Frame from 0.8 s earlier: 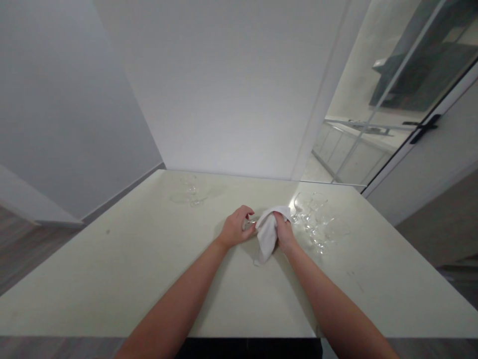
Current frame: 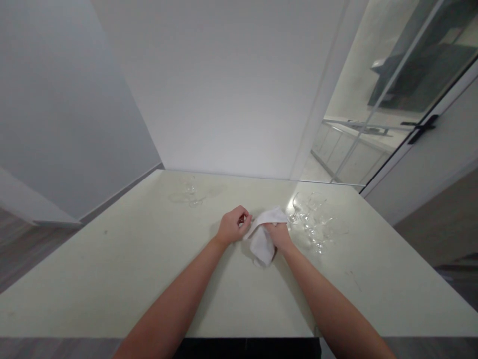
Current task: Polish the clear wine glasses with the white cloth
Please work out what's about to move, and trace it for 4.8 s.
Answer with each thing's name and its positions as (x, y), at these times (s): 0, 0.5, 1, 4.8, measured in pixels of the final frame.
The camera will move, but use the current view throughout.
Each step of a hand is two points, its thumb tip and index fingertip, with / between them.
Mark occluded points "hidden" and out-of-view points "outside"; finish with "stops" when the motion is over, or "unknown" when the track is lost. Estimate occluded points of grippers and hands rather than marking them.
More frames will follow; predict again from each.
white cloth: (264, 235) (261, 238) (263, 236) (268, 256)
left hand: (250, 218)/(248, 221) (243, 217)/(241, 223) (238, 208)/(237, 219) (250, 220)/(258, 219)
right hand: (262, 222)/(262, 219) (255, 230)/(255, 222) (269, 214)/(260, 219) (249, 240)/(247, 243)

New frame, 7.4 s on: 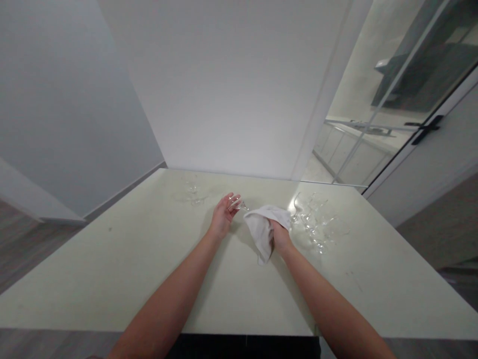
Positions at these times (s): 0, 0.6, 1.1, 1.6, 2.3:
white cloth: (262, 227) (259, 242) (260, 240) (248, 283) (250, 283)
clear wine glass: (242, 206) (253, 219) (251, 213) (259, 213) (265, 222)
left hand: (229, 197)/(234, 195) (249, 221)/(255, 204) (253, 215)/(248, 197) (265, 219)/(260, 204) (272, 239)/(269, 228)
right hand: (267, 218)/(265, 215) (256, 221)/(253, 221) (257, 222)/(256, 220) (243, 287)/(242, 280) (241, 285)/(232, 278)

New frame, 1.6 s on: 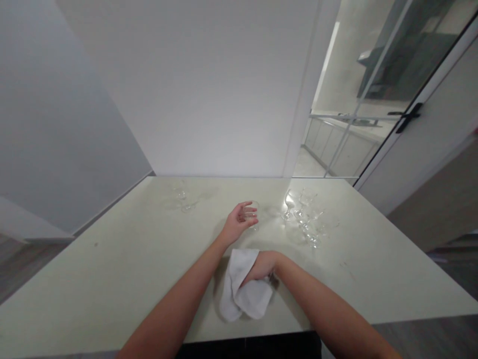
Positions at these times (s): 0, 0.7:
clear wine glass: (250, 214) (258, 222)
left hand: (257, 220)/(251, 204) (266, 238)/(262, 228)
right hand: (237, 291)/(237, 284) (236, 289)/(227, 283)

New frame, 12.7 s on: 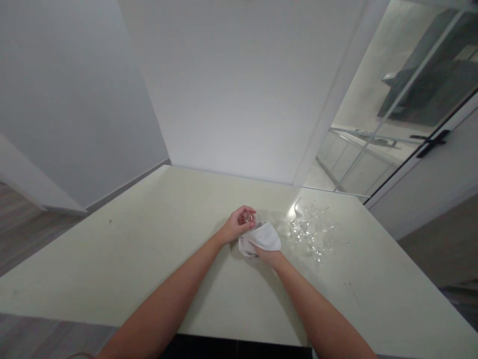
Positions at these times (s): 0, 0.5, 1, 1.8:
white cloth: hidden (256, 250) (258, 244) (261, 235)
left hand: (254, 225)/(255, 213) (249, 220)/(256, 214) (250, 219)/(256, 213) (249, 212)/(250, 207)

